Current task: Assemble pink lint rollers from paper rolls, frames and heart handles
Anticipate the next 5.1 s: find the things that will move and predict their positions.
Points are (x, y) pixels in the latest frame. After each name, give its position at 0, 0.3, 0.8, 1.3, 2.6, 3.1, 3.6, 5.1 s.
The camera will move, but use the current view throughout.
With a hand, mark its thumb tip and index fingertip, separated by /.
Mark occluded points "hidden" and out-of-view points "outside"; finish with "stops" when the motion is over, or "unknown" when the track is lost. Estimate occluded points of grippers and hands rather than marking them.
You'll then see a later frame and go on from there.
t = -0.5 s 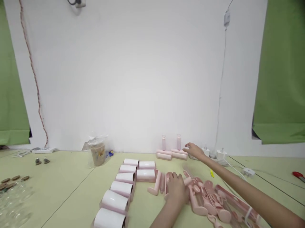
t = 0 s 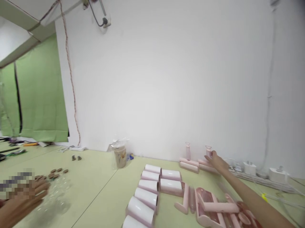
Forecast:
white lint roller paper roll: (208, 168) (208, 163) outside outside outside outside outside (214, 207)
pink roller frame: (207, 163) (208, 158) outside outside outside outside outside outside
thin metal tool: hidden hidden hidden hidden outside outside outside (250, 199)
right hand: (205, 158)/(207, 157) (211, 156)/(213, 154) outside outside outside unknown

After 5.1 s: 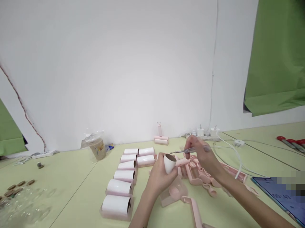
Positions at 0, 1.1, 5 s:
white lint roller paper roll: (169, 164) (157, 192) (146, 170)
thin metal tool: (188, 151) (167, 157) (229, 160)
left hand: (174, 168)/(171, 160) (157, 200)/(162, 181) (161, 199)/(160, 196)
right hand: (191, 136)/(189, 151) (153, 168)/(154, 165) (218, 155)/(214, 161)

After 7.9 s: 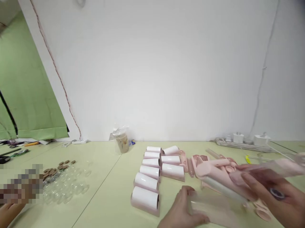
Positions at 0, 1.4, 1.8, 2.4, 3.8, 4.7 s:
white lint roller paper roll: (223, 189) (207, 215) outside (208, 216) (203, 227) (212, 185)
pink roller frame: (224, 177) outside outside outside stops
thin metal tool: hidden hidden hidden outside (258, 225) (248, 173)
left hand: outside/(195, 194) outside/(214, 207) outside/(237, 225) (194, 185)/(217, 207) (194, 193)/(215, 222) (224, 188)/(210, 171)

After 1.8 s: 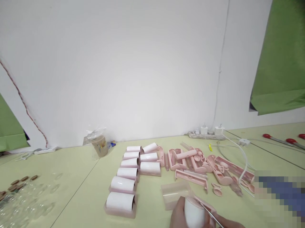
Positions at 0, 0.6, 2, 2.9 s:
white lint roller paper roll: (194, 214) (172, 207) (172, 220) (176, 177)
pink roller frame: (208, 208) outside stops
thin metal tool: hidden (231, 208) (210, 205) (203, 162)
left hand: (212, 223)/(199, 206) (164, 180)/(183, 197) (166, 187)/(182, 210) (186, 179)/(177, 165)

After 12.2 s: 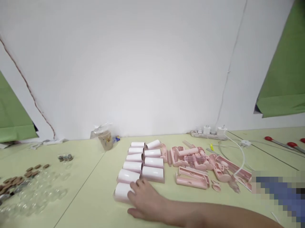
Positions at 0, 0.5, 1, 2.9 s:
white paper roll in clear cover: (125, 192) (178, 208) (180, 200) (171, 184)
right hand: (129, 215)/(131, 196) (182, 204)/(183, 206) (185, 195)/(178, 188) unknown

